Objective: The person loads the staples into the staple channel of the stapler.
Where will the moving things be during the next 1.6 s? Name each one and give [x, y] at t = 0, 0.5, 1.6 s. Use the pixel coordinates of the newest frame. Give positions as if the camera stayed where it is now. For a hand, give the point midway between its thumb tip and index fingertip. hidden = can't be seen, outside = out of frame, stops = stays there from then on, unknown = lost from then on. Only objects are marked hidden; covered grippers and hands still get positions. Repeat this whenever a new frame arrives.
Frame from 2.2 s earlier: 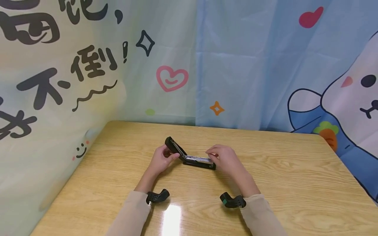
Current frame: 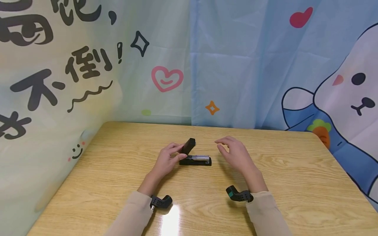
left hand: [191, 149] [197, 154] [198, 155]

